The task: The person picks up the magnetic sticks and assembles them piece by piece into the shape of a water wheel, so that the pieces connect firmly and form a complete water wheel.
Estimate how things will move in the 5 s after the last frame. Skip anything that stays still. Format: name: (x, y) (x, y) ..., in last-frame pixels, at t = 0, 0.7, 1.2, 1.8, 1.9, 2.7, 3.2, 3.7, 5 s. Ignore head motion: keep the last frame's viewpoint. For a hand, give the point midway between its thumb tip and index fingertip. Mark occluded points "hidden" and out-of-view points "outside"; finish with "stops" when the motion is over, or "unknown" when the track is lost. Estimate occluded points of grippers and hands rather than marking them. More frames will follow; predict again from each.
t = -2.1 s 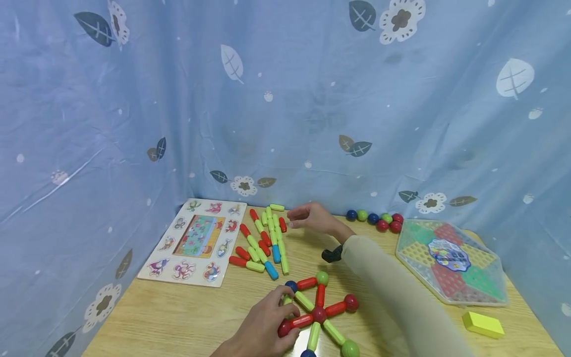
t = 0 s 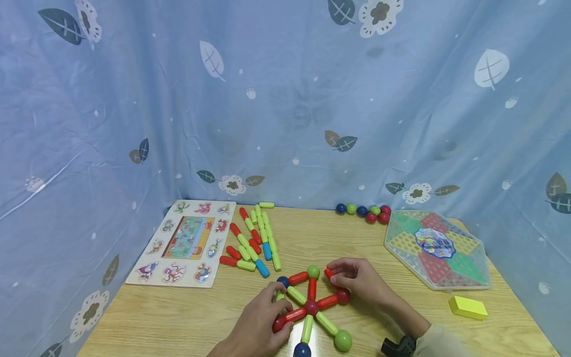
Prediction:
magnetic stick-and-ball wheel: (311, 307) (313, 308) (317, 315) (307, 322) (307, 322) (306, 323) (306, 322) (306, 321) (308, 316)
red magnetic stick: (298, 278) (297, 280) (289, 296) (275, 331) stops
red magnetic stick: (331, 276) (324, 280) (308, 283) (291, 291) stops
yellow-green magnetic stick: (277, 261) (277, 261) (277, 261) (277, 261) (277, 261) (278, 258) (287, 258) (319, 270) (311, 284)
left hand: (295, 322) (298, 326) (298, 317) (295, 335) (294, 336) (293, 336) (292, 336) (293, 335) (297, 330)
right hand: (331, 276) (323, 279) (309, 282) (294, 263) (290, 261) (276, 260) (287, 259) (321, 271) (312, 285)

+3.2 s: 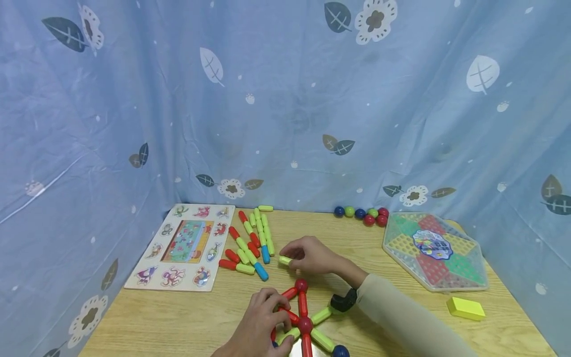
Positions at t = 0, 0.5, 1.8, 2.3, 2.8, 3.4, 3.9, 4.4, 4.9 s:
red magnetic stick: (290, 294) (290, 294) (287, 291) hidden hidden hidden (270, 294) hidden hidden
yellow-green magnetic stick: (286, 261) (318, 272) (310, 286) (302, 286) (285, 289) stops
yellow-green magnetic stick: (270, 248) (270, 248) (270, 248) (270, 248) (270, 248) (270, 245) (279, 247) (307, 259) (319, 288)
left hand: (292, 338) (293, 338) (297, 333) (304, 327) stops
right hand: (286, 262) (320, 274) (312, 287) (296, 261) (277, 240) (269, 248) (279, 248) (309, 259) (321, 288)

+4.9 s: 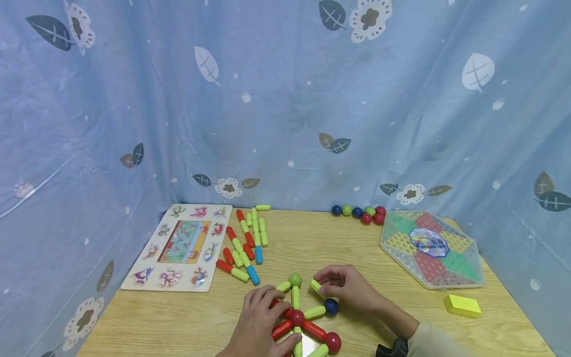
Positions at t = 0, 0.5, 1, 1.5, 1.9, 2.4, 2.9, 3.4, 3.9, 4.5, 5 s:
magnetic stick-and-ball wheel: (297, 317) (296, 316) (295, 316) (301, 317) (300, 318) (295, 325) (291, 328) (292, 328) (292, 324) (304, 311) (313, 297)
red magnetic stick: hidden hidden hidden hidden hidden hidden hidden hidden hidden (324, 346) (331, 330)
red magnetic stick: hidden hidden hidden hidden hidden hidden hidden hidden hidden (294, 351) (302, 331)
yellow-green magnetic stick: (317, 288) (315, 287) (304, 284) (299, 283) (294, 286) (284, 291) (280, 293) (280, 293) (281, 290) (292, 279) hidden
yellow-green magnetic stick: (264, 238) (264, 238) (264, 238) (264, 238) (264, 238) (264, 238) (263, 238) (268, 241) (290, 249) (319, 277) (327, 269)
left hand: (300, 326) (299, 321) (301, 319) (302, 325) (303, 326) (303, 329) (301, 326) (301, 325) (302, 321) (313, 308) (323, 292)
right hand: (318, 287) (316, 286) (306, 284) (301, 284) (294, 286) (281, 241) (262, 238) (268, 243) (290, 247) (321, 277) (329, 269)

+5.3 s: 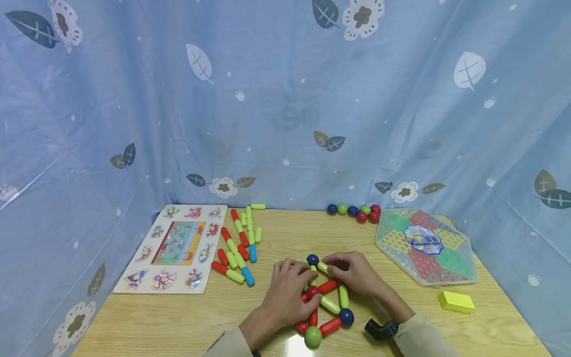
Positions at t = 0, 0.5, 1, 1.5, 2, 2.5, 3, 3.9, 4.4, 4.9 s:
magnetic stick-and-ball wheel: (312, 293) (309, 287) (320, 280) stops
red magnetic stick: (330, 326) (325, 317) (335, 310) stops
red magnetic stick: (301, 327) (296, 319) (303, 306) stops
yellow-green magnetic stick: (325, 269) (321, 263) (332, 259) stops
red magnetic stick: (219, 268) (219, 268) (219, 268) (219, 268) (220, 270) (224, 272) (220, 266) (273, 252) (323, 270) (323, 272)
left hand: (321, 288) (318, 281) (299, 268) (216, 269) (231, 277) (237, 276) (233, 270) (280, 252) (330, 270) (327, 277)
right hand: (327, 267) (335, 267) (345, 267) (349, 269) stops

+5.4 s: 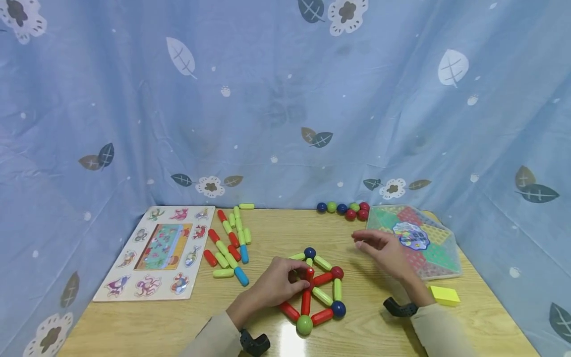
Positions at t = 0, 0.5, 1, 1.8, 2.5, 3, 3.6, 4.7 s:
magnetic stick-and-ball wheel: (308, 284) (306, 285) (305, 285) (305, 285) (305, 285) (305, 285) (299, 276) (299, 277)
red magnetic stick: (322, 316) (322, 316) (322, 316) (322, 316) (322, 316) (322, 316) (312, 306) (310, 308)
red magnetic stick: (289, 311) (289, 311) (289, 311) (289, 311) (289, 311) (289, 311) (283, 302) (278, 299)
red magnetic stick: (310, 275) (308, 277) (308, 277) (308, 276) (308, 278) (307, 278) (300, 267) (301, 268)
red magnetic ball: (351, 215) (351, 215) (343, 215) (320, 258) (310, 267) (310, 269) (302, 257) (302, 257)
left hand: (313, 282) (311, 285) (312, 285) (313, 284) (313, 284) (313, 284) (306, 274) (304, 275)
right hand: (356, 241) (356, 211) (344, 215) (325, 258) (316, 265) (336, 262) (326, 265) (327, 267)

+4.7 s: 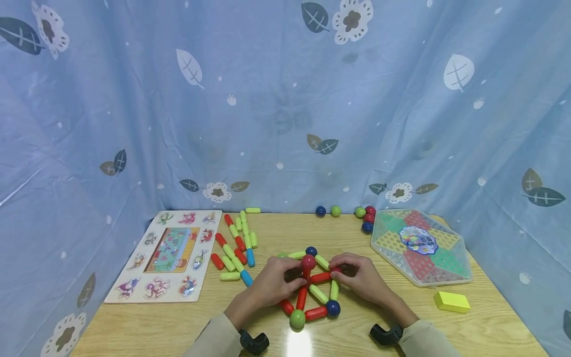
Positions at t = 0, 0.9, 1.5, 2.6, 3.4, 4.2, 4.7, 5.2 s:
yellow-green magnetic stick: (230, 276) (230, 276) (231, 275) (338, 299) stops
blue magnetic stick: (247, 279) (247, 279) (247, 279) (247, 279) (247, 279) (242, 273) (297, 300) (298, 307)
left hand: (310, 279) (232, 279) (238, 277) (343, 299) (245, 280) (250, 276) (300, 302) (305, 310)

